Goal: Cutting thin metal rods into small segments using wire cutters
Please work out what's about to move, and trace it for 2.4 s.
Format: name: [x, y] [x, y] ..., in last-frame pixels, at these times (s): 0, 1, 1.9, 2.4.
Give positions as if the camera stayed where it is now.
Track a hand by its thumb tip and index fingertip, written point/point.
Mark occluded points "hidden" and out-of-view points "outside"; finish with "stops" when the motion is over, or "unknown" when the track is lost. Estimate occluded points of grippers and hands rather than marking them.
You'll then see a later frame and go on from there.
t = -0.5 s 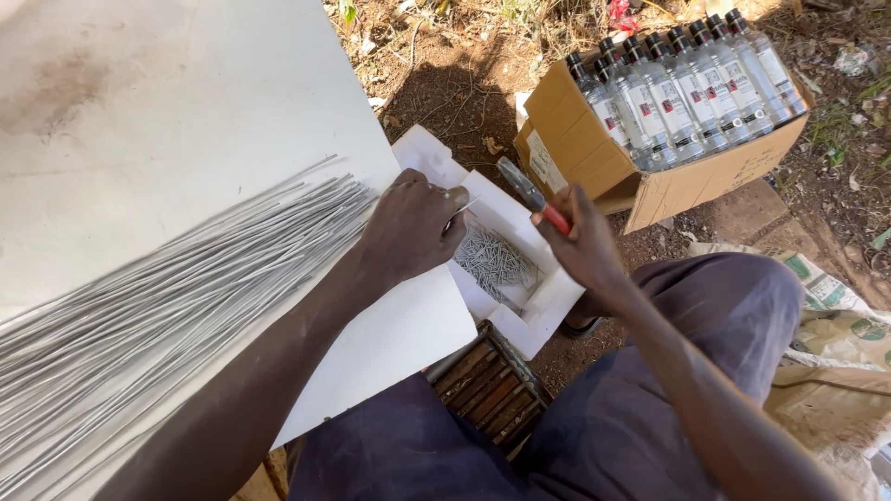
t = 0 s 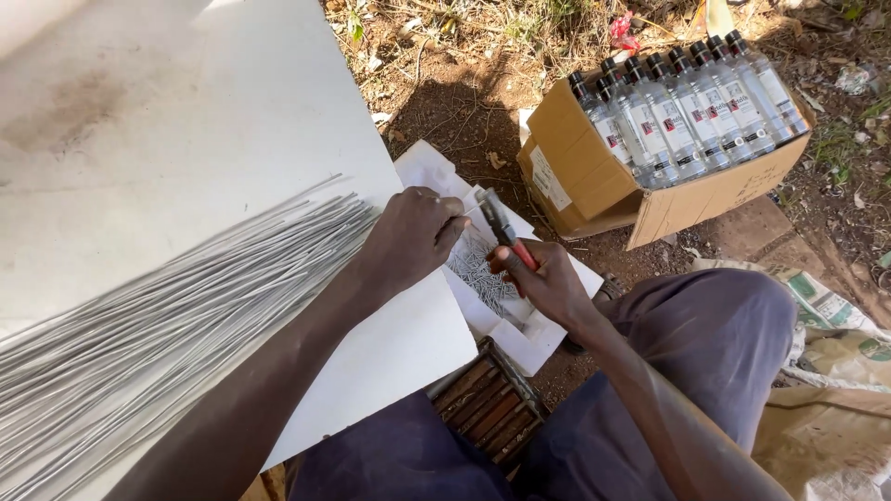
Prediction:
right hand: [492, 249]/[498, 280] [509, 258]/[518, 280] [486, 234]/[482, 252] [486, 234]/[480, 253]

